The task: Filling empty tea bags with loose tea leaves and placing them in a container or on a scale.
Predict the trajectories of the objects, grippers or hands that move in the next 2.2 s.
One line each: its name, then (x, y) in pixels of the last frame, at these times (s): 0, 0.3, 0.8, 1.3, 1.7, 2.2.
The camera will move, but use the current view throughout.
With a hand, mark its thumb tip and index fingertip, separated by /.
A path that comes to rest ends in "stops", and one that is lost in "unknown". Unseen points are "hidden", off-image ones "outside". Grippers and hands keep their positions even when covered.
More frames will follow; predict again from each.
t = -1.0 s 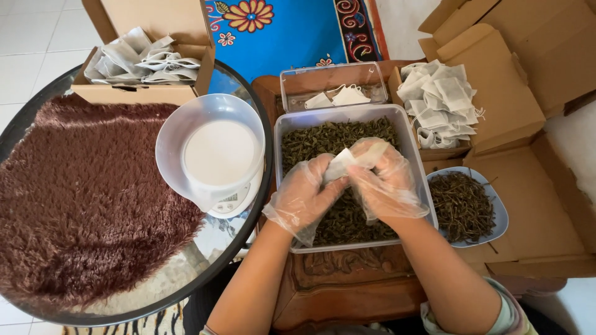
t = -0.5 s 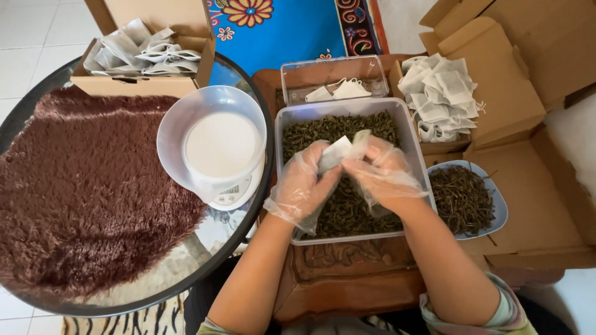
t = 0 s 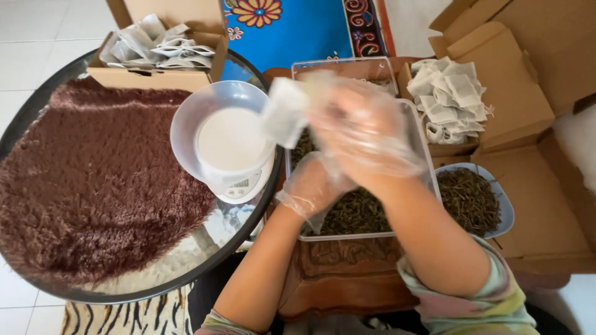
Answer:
white filled tea bag: (284, 113) (212, 129) stops
left hand: (355, 174)/(344, 163) (359, 174)/(348, 150) (351, 190)/(335, 189) (339, 189)/(328, 194) (335, 192)/(332, 182) (342, 184)/(334, 184)
right hand: (309, 114)/(306, 126) (257, 106)/(260, 92) (347, 182)/(350, 172) (349, 183)/(349, 177) (351, 182)/(352, 181) (346, 168)/(345, 166)

